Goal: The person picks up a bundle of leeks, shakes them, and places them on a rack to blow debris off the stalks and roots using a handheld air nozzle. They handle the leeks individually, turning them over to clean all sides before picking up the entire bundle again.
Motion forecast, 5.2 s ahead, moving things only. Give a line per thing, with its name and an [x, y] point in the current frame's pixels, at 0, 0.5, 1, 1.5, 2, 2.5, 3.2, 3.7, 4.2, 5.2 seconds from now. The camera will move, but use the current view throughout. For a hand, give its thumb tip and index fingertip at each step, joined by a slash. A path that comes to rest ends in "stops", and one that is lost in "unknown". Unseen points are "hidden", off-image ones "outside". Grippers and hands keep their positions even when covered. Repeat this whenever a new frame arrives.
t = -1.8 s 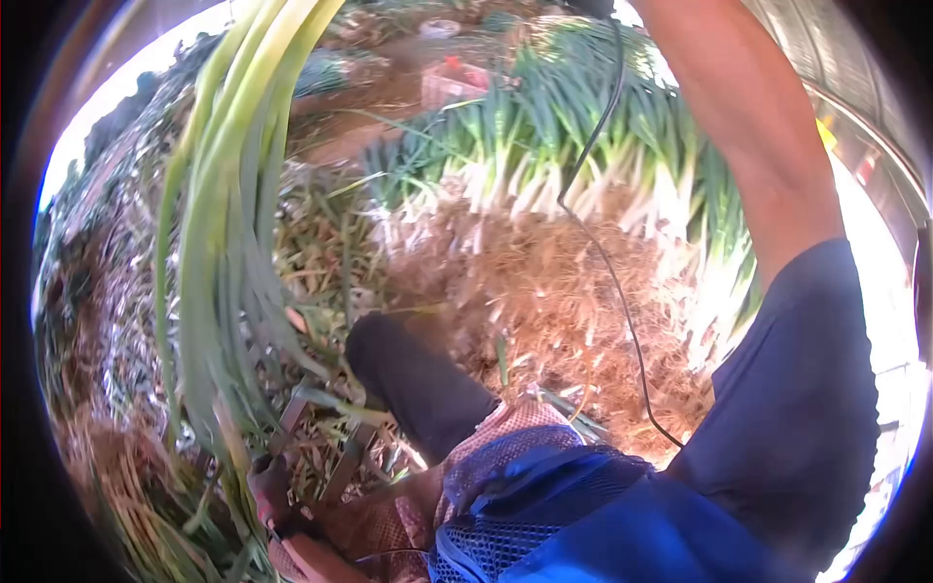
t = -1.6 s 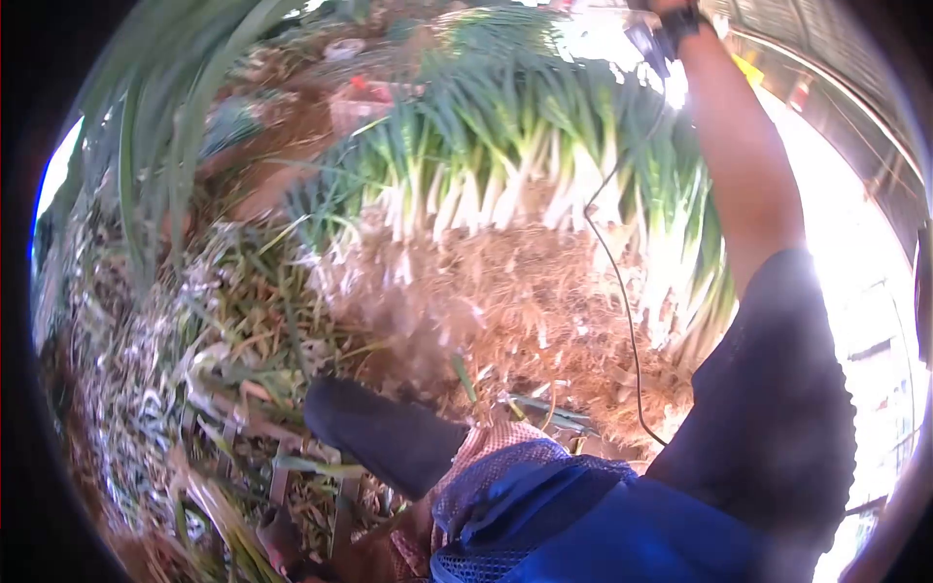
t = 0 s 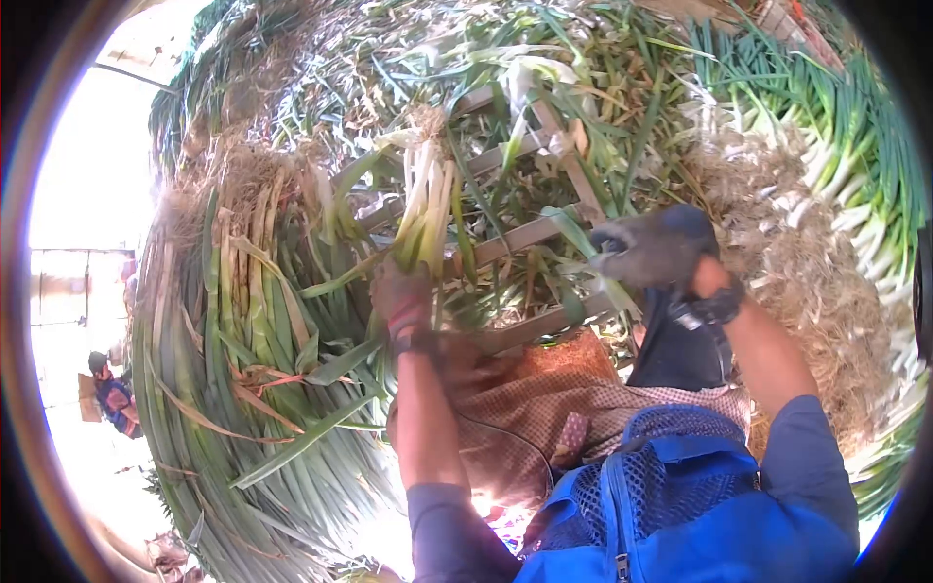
small bunch of leeks with roots: [418, 236] [408, 231] [405, 224] [394, 227] [411, 225] [478, 269] [420, 380] [471, 418] [453, 357] [441, 307]
handful of stripped leek leaves: hidden hidden hidden hidden hidden hidden [527, 246] [552, 319] [598, 258] [603, 97]
left hand: [424, 263]/[397, 256] [432, 270]/[408, 255] [418, 275]/[422, 265] [415, 269]/[412, 263] [436, 277]/[437, 268] [297, 282]/[313, 283] [442, 340]/[412, 290] [469, 396]/[449, 333] [483, 321]/[449, 269] [457, 287]/[418, 275]
right hand: [596, 263]/[605, 236] [459, 248]/[463, 239] [450, 224]/[451, 225] [472, 192]/[484, 197] [435, 177]/[427, 183] [502, 172]/[485, 173] [568, 289]/[476, 160] [479, 270]/[444, 196] [522, 183]/[509, 154] [608, 2]/outside

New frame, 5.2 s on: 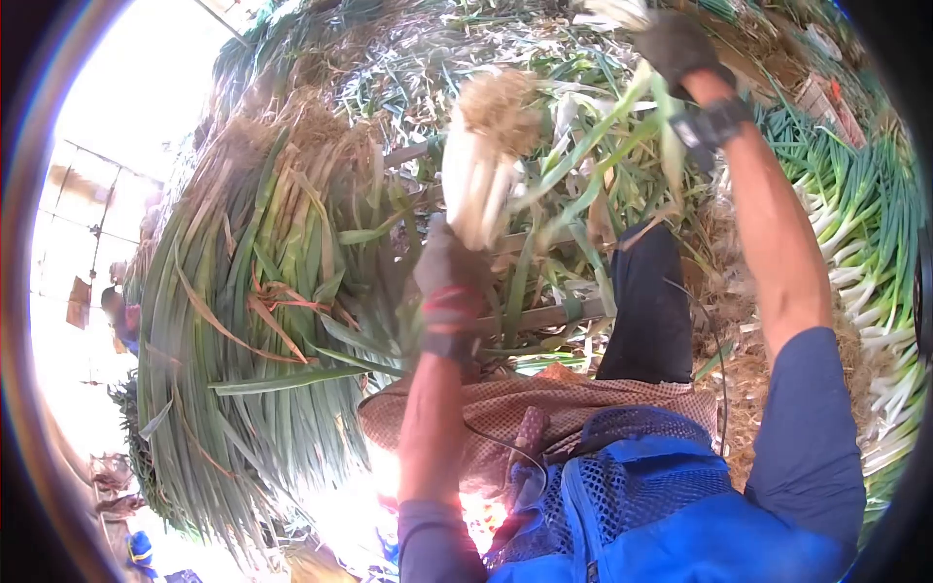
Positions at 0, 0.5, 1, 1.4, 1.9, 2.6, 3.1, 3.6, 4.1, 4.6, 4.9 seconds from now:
small bunch of leeks with roots: [466, 233] [290, 285] [406, 149] [515, 231] outside [641, 125] [860, 455] hidden hidden hidden hidden
handful of stripped leek leaves: [620, 124] [560, 179] hidden hidden hidden hidden hidden hidden hidden hidden hidden
left hand: [478, 242]/[450, 224] [244, 224]/[243, 219] [438, 184]/[422, 159] [611, 200]/[592, 140] [510, 266]/[505, 255] [521, 223]/[502, 215] unknown
right hand: [633, 53]/[640, 44] [535, 141]/[535, 106] [558, 182]/[508, 145] [688, 108]/[657, 79] unknown

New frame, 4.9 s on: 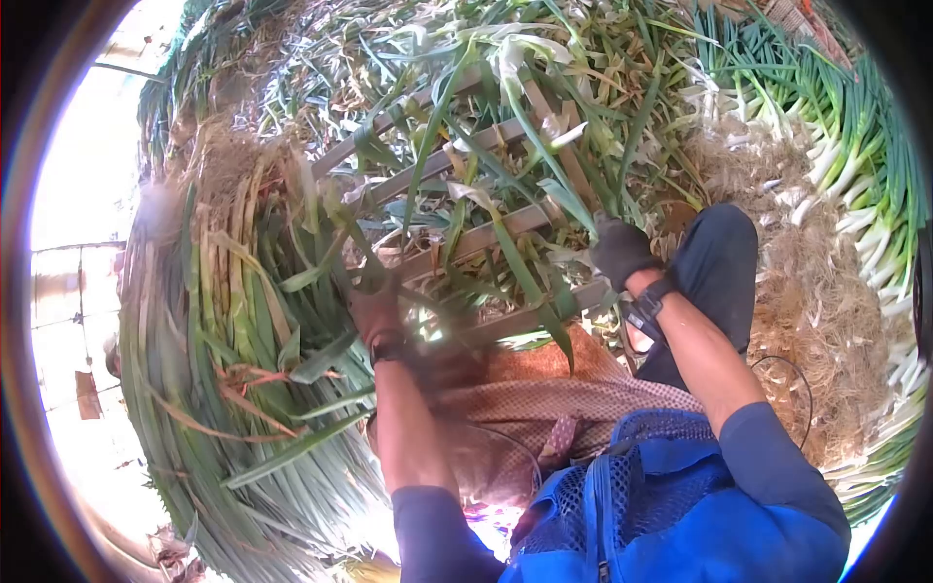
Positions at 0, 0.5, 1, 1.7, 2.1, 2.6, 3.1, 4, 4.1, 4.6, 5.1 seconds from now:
handheld air nozzle: hidden hidden hidden hidden hidden [688, 297] [677, 289] [476, 375] [480, 401] [521, 394] [539, 383]
loose leek leaf scraps: [513, 259] [509, 235] [498, 259] hidden hidden hidden hidden hidden hidden hidden hidden
left hand: [396, 270]/[355, 277] [464, 230]/[452, 219] [450, 326]/[458, 323] [507, 315]/[495, 306] [485, 324]/[476, 310] [381, 406]/[369, 393] [381, 418]/[379, 409] [473, 392]/[461, 348] [455, 407]/[440, 369] [261, 366]/[254, 357] [283, 369]/[269, 358]
right hand: [593, 240]/[601, 209] [463, 190]/[499, 195] [572, 303]/[570, 302] [656, 174]/[650, 153] [723, 307]/[729, 308] [684, 324]/[688, 324] [672, 292]/[674, 292] [539, 421]/[511, 373] [520, 446]/[492, 385] [543, 432]/[531, 381] [554, 421]/[544, 370]

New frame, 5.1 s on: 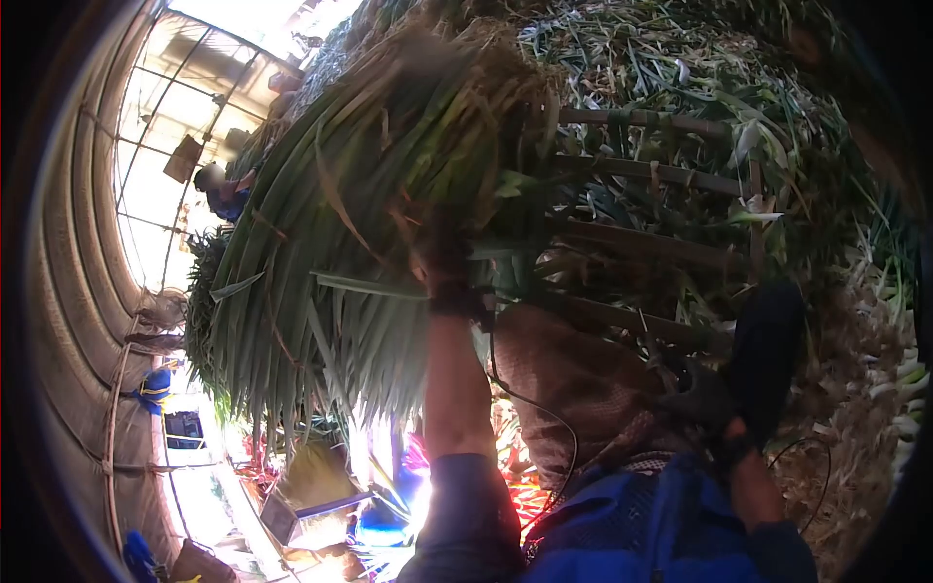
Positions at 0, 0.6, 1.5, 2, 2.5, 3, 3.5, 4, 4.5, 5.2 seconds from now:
large bundle of unpeeled leeks: [386, 204] [386, 223] [396, 213] [404, 208] [387, 216] [378, 230] [422, 247] [441, 242] [441, 239] [425, 241]
handheld air nozzle: [665, 367] [672, 364] [667, 329] [651, 318] [653, 348] [658, 349] [676, 343] [665, 318] [666, 335] [668, 350]
red tie string: hidden hidden [281, 237] [292, 265] [282, 267] [267, 270] [294, 278] [318, 284] [333, 294] [319, 295]
left hand: [458, 225]/[452, 210] [461, 228]/[460, 226] [239, 198]/[237, 199] [264, 227]/[269, 211] [296, 194]/[303, 220] [383, 204]/[386, 227] [288, 170]/[278, 171] [298, 198]/[281, 204] [316, 231]/[315, 234] [433, 253]/[412, 246]
right hand: [659, 402]/[670, 363] [650, 401]/[669, 358] [647, 352]/[657, 312] [638, 331]/[640, 301] [649, 374]/[651, 333] [642, 370]/[638, 330] [656, 351]/[663, 320] [650, 337]/[661, 311] [652, 352]/[654, 321] [657, 373]/[661, 332]

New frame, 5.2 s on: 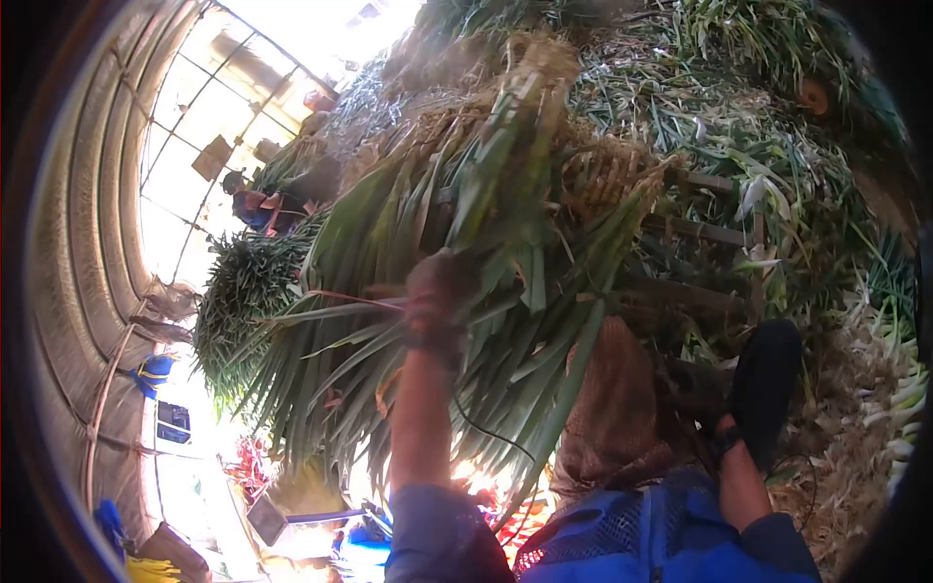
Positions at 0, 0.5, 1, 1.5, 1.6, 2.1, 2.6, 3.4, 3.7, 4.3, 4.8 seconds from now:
large bundle of unpeeled leeks: [459, 270] [470, 303] [485, 279] [490, 286] [494, 288] [522, 299] [527, 303] [520, 258] [503, 231] [518, 212] [522, 220]
handheld air nozzle: [674, 382] [679, 383] [708, 388] [702, 387] [705, 387] [719, 403] [715, 403] [715, 415] [686, 397] stops
long-bladed knife: hidden hidden hidden hidden hidden hidden hidden hidden hidden [800, 424] [791, 403]
red tie string: [364, 302] [429, 336] [413, 329] [464, 367] [481, 378] [526, 390] [527, 386] [478, 370] [470, 363] [496, 394] hidden
left hand: [478, 276]/[458, 269] [548, 316]/[530, 310] [360, 237]/[341, 244] [403, 263]/[402, 252] [420, 270]/[414, 256] [479, 268]/[462, 257] [488, 257]/[476, 245] [446, 230]/[445, 221] [487, 233]/[479, 220] [554, 236]/[541, 222] [549, 240]/[537, 228]
right hand: [663, 398]/[668, 363] [673, 393]/[673, 373] [700, 382]/[704, 363] [690, 377]/[691, 363] [691, 379]/[693, 364] [716, 400]/[725, 377] [699, 407]/[714, 368] [731, 403]/[744, 382] [807, 433]/[812, 429] [775, 451]/[772, 453] [767, 417]/[770, 423]

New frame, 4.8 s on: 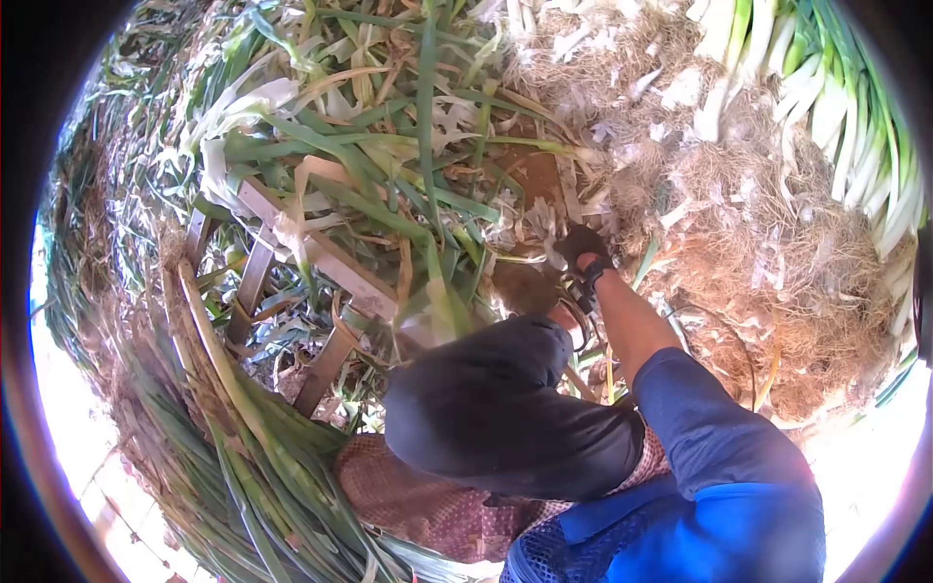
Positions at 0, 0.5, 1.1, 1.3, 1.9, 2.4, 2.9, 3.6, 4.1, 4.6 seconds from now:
large bundle of unpeeled leeks: [233, 452] [247, 467] [282, 482] [305, 515] [311, 514] [300, 516] stops
handheld air nozzle: [454, 423] [454, 423] [454, 423] [454, 423] [454, 423] [454, 423] [454, 423] [454, 423] [439, 378] [386, 456]
long-bladed knife: [564, 197] [569, 205] [536, 195] [587, 200] outside outside outside [631, 402] hidden hidden
left hand: [256, 524]/[244, 519] [269, 532]/[259, 528] outside outside outside outside outside outside [420, 519]/[399, 502] [360, 568]/[357, 544]
right hand: [557, 241]/[569, 234] [563, 231]/[571, 226] [591, 235]/[590, 234] [608, 251]/[608, 230] outside outside outside [627, 386]/[637, 336] [454, 401]/[446, 391] [474, 505]/[464, 490]

